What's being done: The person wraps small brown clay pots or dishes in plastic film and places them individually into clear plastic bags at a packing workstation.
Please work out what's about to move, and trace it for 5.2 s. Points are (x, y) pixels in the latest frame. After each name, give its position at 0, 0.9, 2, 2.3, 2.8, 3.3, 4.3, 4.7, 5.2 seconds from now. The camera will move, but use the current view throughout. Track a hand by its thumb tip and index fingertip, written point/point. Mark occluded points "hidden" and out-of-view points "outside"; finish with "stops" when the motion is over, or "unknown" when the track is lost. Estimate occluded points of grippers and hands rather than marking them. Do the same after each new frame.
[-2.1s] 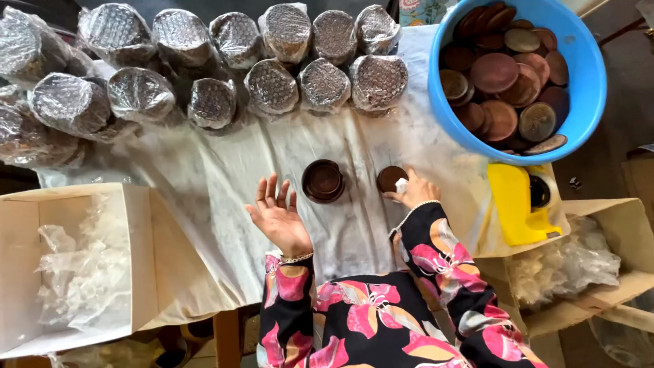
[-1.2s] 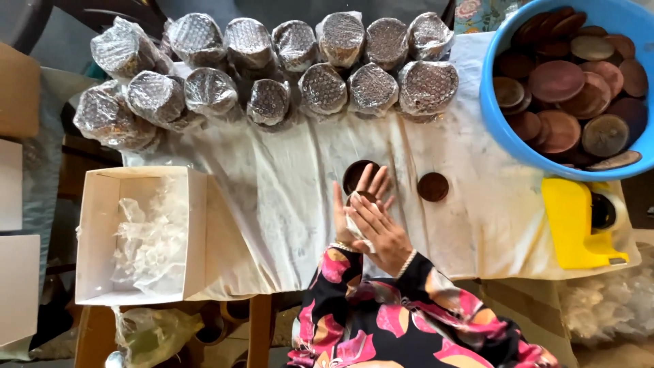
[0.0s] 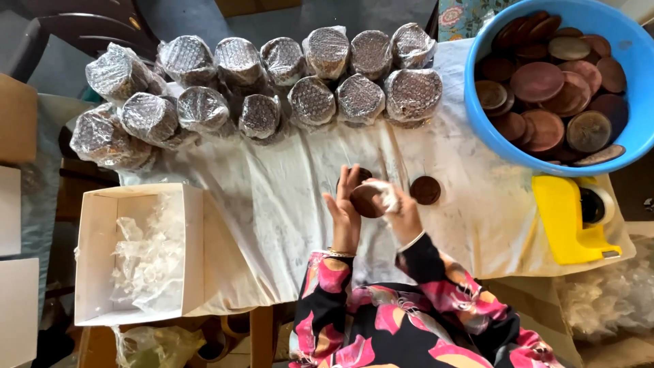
plain brown clay dish: (367, 200) hidden (365, 210) (356, 210) (366, 207) (377, 205) (381, 201) (363, 215) (368, 200)
small white wiping cloth: (385, 195) (376, 215) (390, 205) (411, 207) (372, 209) (400, 198) (397, 198) (393, 213) (404, 201)
left hand: (323, 194)/(345, 165) (331, 192)/(363, 170) (337, 192)/(366, 174) (326, 189)/(357, 173) (335, 199)/(359, 170) (347, 189)/(368, 169) (365, 206)/(364, 163) (331, 196)/(371, 191) (312, 193)/(347, 170)
right hand: (373, 199)/(368, 183) (366, 220)/(364, 189) (377, 203)/(374, 197) (389, 201)/(391, 206) (362, 228)/(367, 182) (386, 196)/(383, 190) (389, 198)/(385, 188) (375, 206)/(379, 213) (385, 202)/(385, 200)

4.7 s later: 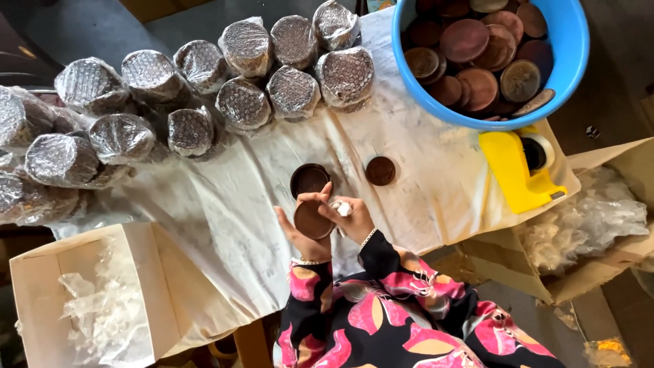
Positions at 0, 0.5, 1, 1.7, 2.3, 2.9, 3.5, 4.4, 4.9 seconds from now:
plain brown clay dish: (314, 219) (319, 200) (310, 186) (311, 188) (314, 185) (314, 179) (314, 183) hidden hidden
patterned brown clay dish: (381, 171) (381, 171) (381, 171) (381, 171) (381, 171) (381, 171) (373, 170) (339, 187) (318, 198)
small white wiping cloth: (343, 209) (354, 193) (338, 185) (339, 188) (343, 187) (344, 184) (379, 175) (303, 205) (328, 184)
left hand: (275, 209)/(314, 195) (253, 213)/(286, 178) (251, 216)/(264, 195) (292, 203)/(274, 198) (298, 198)/(290, 193) (297, 192)/(289, 184) (265, 194)/(257, 189) (285, 197)/(308, 170) (295, 189)/(287, 167)
right hand: (324, 208)/(331, 212) (336, 198)/(336, 196) (322, 181)/(331, 174) (322, 186)/(331, 177) (327, 185)/(335, 178) (328, 180)/(339, 185) (365, 185)/(378, 157) (303, 221)/(292, 191) (321, 192)/(316, 181)

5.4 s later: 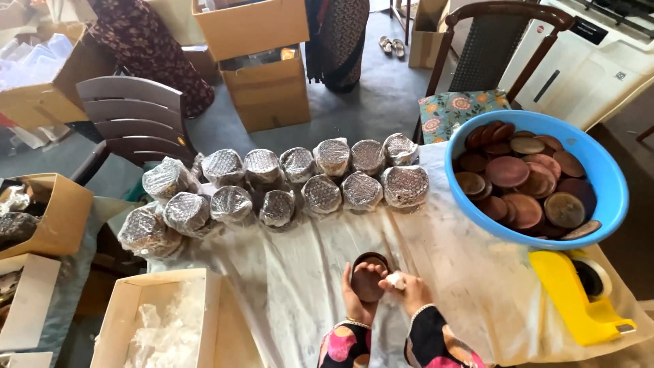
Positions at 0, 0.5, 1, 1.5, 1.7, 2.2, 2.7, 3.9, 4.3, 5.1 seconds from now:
small white wiping cloth: (394, 280) (363, 293) (396, 276) (402, 262) (379, 269) (396, 278) (375, 274) (375, 275) (394, 274) hidden
left hand: (349, 263)/(365, 261) (337, 265)/(366, 248) (336, 259)/(350, 242) (343, 264)/(365, 248) (372, 267)/(366, 246) (351, 262)/(363, 246) (346, 265)/(371, 248) (350, 268)/(363, 253) (346, 266)/(358, 250) (370, 270)/(372, 247)
right hand: (382, 282)/(390, 281) (358, 301)/(356, 273) (387, 271)/(383, 266) (390, 264)/(398, 253) (364, 286)/(378, 254) (387, 274)/(382, 269) (371, 274)/(372, 257) (371, 280)/(366, 263) (379, 281)/(380, 271) (387, 276)/(374, 266)

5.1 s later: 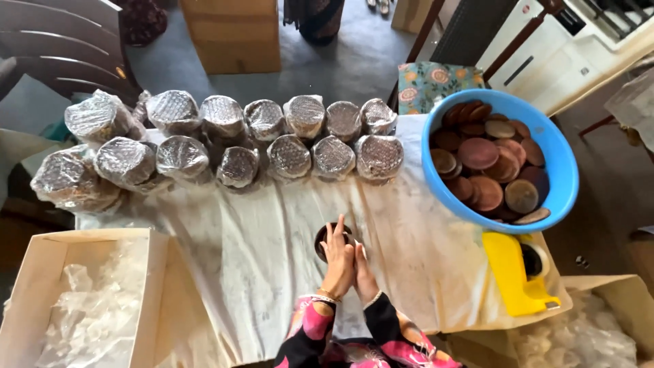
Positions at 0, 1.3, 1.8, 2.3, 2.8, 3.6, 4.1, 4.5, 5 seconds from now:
patterned brown clay dish: hidden hidden (358, 253) (345, 249) (368, 236) (345, 245) (344, 246) (345, 244) (345, 241)
small white wiping cloth: hidden (371, 235) (376, 245) (360, 267) (393, 243) (369, 247) stops
left hand: (341, 243)/(345, 218) (373, 243)/(354, 216) (341, 236)/(362, 229) (317, 235)/(334, 227) (286, 242)/(300, 229) (333, 245)/(327, 241) (332, 245)/(322, 243) (331, 246)/(318, 241) (319, 247)/(314, 240)
right hand: (356, 249)/(344, 237) (367, 237)/(356, 229) (365, 243)/(360, 243) (344, 267)/(355, 256) (379, 240)/(381, 246) (356, 247)/(366, 244) (355, 246)/(364, 249) (361, 240)/(367, 247) (356, 244)/(365, 237)

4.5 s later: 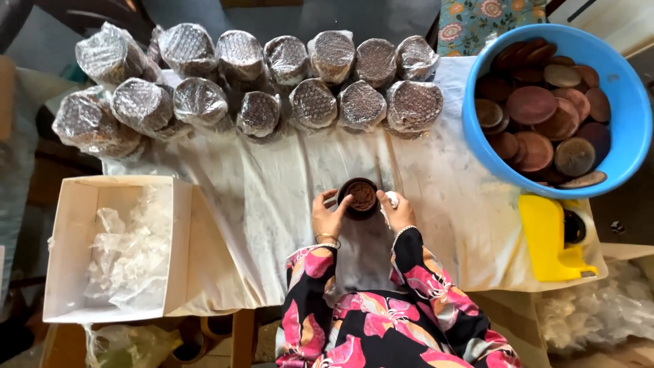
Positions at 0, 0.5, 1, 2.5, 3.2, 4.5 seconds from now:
patterned brown clay dish: (361, 195) (362, 192) (401, 170) (565, 123) stops
small white wiping cloth: (391, 199) (389, 198) (415, 188) (387, 201) (392, 190) (511, 150)
left hand: (347, 197)/(333, 191) (334, 197)/(329, 189) (332, 193)/(330, 186) (340, 200)/(338, 193) (382, 208)/(379, 194) (313, 224)/(309, 222)
right hand: (378, 192)/(384, 200) (374, 197)/(384, 190) (392, 187)/(421, 167) (377, 197)/(383, 187) (404, 175)/(401, 174) (482, 162)/(505, 161)

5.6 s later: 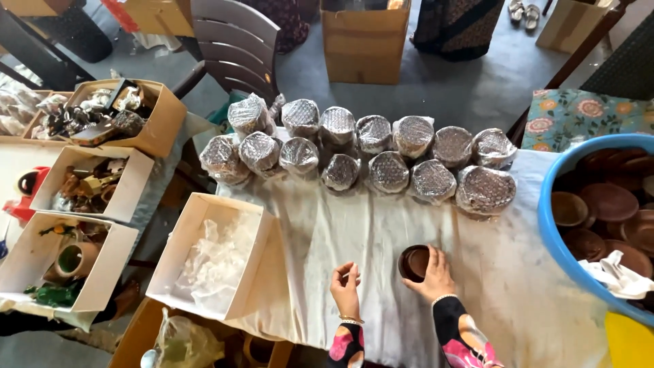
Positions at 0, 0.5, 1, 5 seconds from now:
left hand: (353, 266)/(351, 264) (360, 277)/(358, 274) (349, 312)/(347, 308) (390, 255)/(388, 251)

